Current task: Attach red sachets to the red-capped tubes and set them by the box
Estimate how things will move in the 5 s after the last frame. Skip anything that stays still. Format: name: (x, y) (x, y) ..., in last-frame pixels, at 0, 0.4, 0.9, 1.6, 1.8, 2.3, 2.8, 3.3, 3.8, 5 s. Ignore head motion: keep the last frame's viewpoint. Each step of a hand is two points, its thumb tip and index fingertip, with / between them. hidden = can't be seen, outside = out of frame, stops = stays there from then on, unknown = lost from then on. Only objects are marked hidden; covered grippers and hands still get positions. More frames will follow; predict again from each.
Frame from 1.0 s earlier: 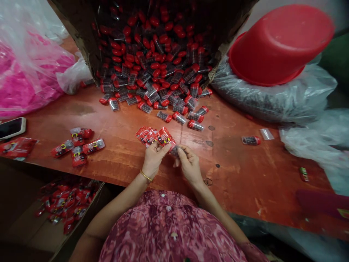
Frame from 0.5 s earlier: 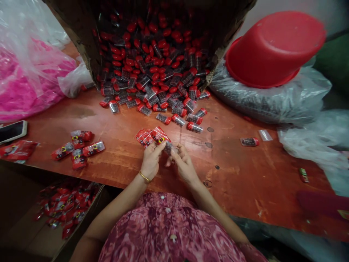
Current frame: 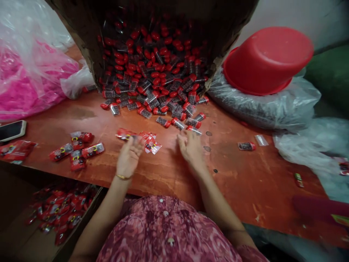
red-capped tube: (128, 135) (94, 138) stops
red printed sachet: (124, 135) (93, 139) stops
red-capped tube: (194, 131) (180, 144) (177, 147) (183, 146) (183, 146) (183, 146) (182, 146) (174, 161) (172, 159) (160, 152)
red printed sachet: hidden hidden (151, 145) (157, 139) (160, 144) (160, 149) (158, 145) (161, 148) (162, 149) (153, 144)
left hand: (131, 137)/(134, 138) (146, 141)/(144, 137) (156, 146)/(154, 142) (157, 143)/(156, 136) (158, 148)/(158, 150) (161, 149)/(160, 150) (157, 143)/(156, 146) (163, 147)/(161, 148) (166, 148)/(163, 147) (159, 145)/(160, 149)
right hand: (179, 136)/(181, 135) (180, 147)/(180, 141) (173, 151)/(172, 148) (161, 143)/(160, 148) (166, 144)/(167, 155) (163, 151)/(162, 160) (186, 151)/(184, 146) (182, 162)/(175, 162) (179, 160)/(172, 159) (165, 155)/(166, 154)

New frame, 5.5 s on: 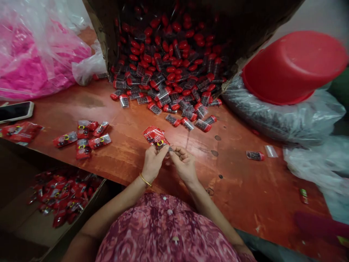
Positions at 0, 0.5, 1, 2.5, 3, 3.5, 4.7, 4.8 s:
red-capped tube: (162, 144) (103, 139) (96, 139) stops
red printed sachet: (159, 140) (101, 140) (94, 139) stops
red-capped tube: (187, 124) (186, 122) (190, 148) (193, 148) (183, 163) (181, 164) (176, 153) (175, 149)
red printed sachet: hidden hidden (159, 140) (166, 146) (174, 151) (172, 151) (171, 141) (171, 138)
left hand: (168, 144)/(168, 146) (116, 133)/(123, 135) (163, 143)/(162, 139) (168, 144)/(165, 147) (173, 144)/(170, 148) (172, 145)/(170, 150) (175, 148)/(174, 152) (176, 149)/(176, 152)
right hand: (168, 150)/(168, 151) (179, 128)/(182, 121) (189, 152)/(189, 143) (187, 151)/(191, 142) (189, 163)/(180, 161) (186, 164)/(177, 161) (180, 156)/(178, 156) (181, 155)/(179, 155)

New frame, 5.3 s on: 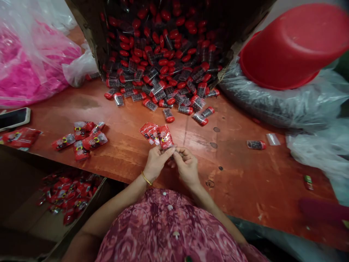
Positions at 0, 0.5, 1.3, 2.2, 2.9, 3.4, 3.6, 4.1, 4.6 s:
red-capped tube: (168, 143) (165, 142) (168, 140) (118, 134) (93, 142) stops
red printed sachet: (165, 137) (163, 136) (166, 136) (114, 133) (91, 143) stops
red-capped tube: (119, 99) (119, 99) (119, 99) (119, 99) (133, 97) (141, 95) (152, 100) (167, 112) hidden
red-capped tube: (110, 94) (110, 94) (110, 94) (110, 94) (108, 96) (133, 89) (132, 95) stops
left hand: (175, 148)/(174, 146) (172, 144)/(174, 144) (170, 146)/(172, 155) (115, 130)/(123, 131) (131, 134)/(130, 132) (135, 133)/(134, 131) (155, 138)/(151, 128) (154, 144)/(153, 136) (153, 142)/(154, 141)
right hand: (173, 152)/(173, 153) (171, 150)/(171, 151) (172, 147)/(173, 147) (157, 130)/(158, 126) (104, 100)/(105, 94) (143, 110)/(138, 105) (154, 116)/(149, 111) (171, 131)/(167, 122) (166, 149)/(163, 146)

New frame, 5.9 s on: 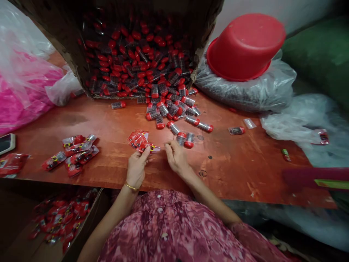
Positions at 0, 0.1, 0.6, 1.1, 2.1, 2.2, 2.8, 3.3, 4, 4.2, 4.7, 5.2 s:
red-capped tube: (181, 138) (179, 141) (179, 152) (172, 160) (165, 153) (165, 153) (158, 148) (139, 142) (96, 140) stops
red printed sachet: (148, 147) (148, 147) (153, 149) (155, 151) (157, 143) (158, 144) (154, 144) (136, 141) (94, 140) stops
red-capped tube: (189, 140) (189, 140) (189, 140) (189, 140) (189, 140) (189, 140) (189, 140) (189, 140) (182, 141) stops
left hand: (152, 147)/(151, 148) (151, 146)/(150, 148) (153, 145)/(154, 148) (158, 147)/(157, 151) (164, 151)/(163, 150) (164, 150)/(164, 151) (162, 150)/(164, 154) (143, 141)/(145, 144) (105, 141)/(112, 136) (147, 144)/(144, 141) (145, 144)/(145, 141) (145, 141)/(145, 139)
right hand: (165, 144)/(165, 146) (169, 142)/(175, 138) (184, 154)/(179, 153) (177, 162)/(172, 162) (171, 157)/(166, 155) (170, 156)/(166, 155) (163, 154)/(163, 155) (160, 147)/(161, 149) (180, 146)/(182, 135) stops

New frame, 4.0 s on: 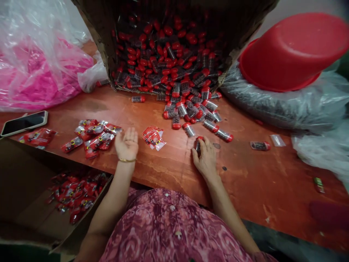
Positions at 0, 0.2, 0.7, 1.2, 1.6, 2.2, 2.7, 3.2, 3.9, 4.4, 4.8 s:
red-capped tube: (198, 144) (197, 144) (198, 144) (198, 144) (201, 144) (203, 143) (203, 141) (201, 156) (190, 157) (187, 150) (180, 151)
red printed sachet: hidden hidden hidden (154, 132) (155, 129) (177, 147) (175, 144) (174, 145) (179, 146) (177, 141) (170, 142)
left hand: (122, 131)/(129, 127) (161, 141)/(158, 137) (159, 140)/(159, 137) (159, 137)/(159, 135) (158, 133)/(159, 131) (179, 147)/(179, 152) (178, 141)/(174, 144) (174, 140)/(172, 143) (184, 146)/(180, 147) (183, 145)/(180, 151) (180, 145)/(180, 148)
right hand: (193, 149)/(198, 138) (193, 148)/(197, 138) (193, 148)/(197, 138) (193, 148)/(197, 138) (189, 147)/(191, 140) (183, 144)/(178, 150) (195, 142)/(196, 146) (200, 157)/(199, 156) (191, 158)/(189, 157) (186, 153)/(184, 153) (179, 155)/(177, 155)

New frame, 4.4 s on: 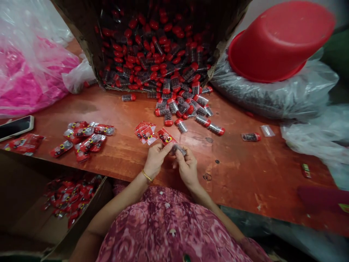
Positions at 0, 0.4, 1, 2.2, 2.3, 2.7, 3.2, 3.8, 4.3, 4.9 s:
red-capped tube: (176, 147) (170, 148) (155, 141) (91, 156) stops
red printed sachet: (167, 138) (160, 140) (152, 137) (91, 159) stops
red-capped tube: (181, 126) (181, 126) (181, 126) (181, 126) (181, 126) (181, 126) (179, 147) (172, 153) (171, 141) (164, 141)
red printed sachet: hidden hidden hidden (155, 134) (156, 131) (158, 137) (156, 138) (162, 142) (164, 133) (158, 133)
left hand: (173, 142)/(171, 148) (170, 142)/(171, 145) (162, 141)/(165, 145) (155, 137)/(156, 134) (157, 138)/(156, 133) (161, 139)/(159, 142) (157, 135)/(157, 138) (161, 139)/(162, 145) (170, 148)/(167, 145) (166, 138)/(166, 141)
right hand: (177, 150)/(175, 150) (170, 152)/(169, 152) (161, 146)/(167, 152) (162, 140)/(159, 138) (162, 138)/(159, 140) (167, 140)/(163, 143) (182, 148)/(178, 146) (176, 152)/(171, 151) (176, 146)/(173, 145) (168, 143)/(168, 143)

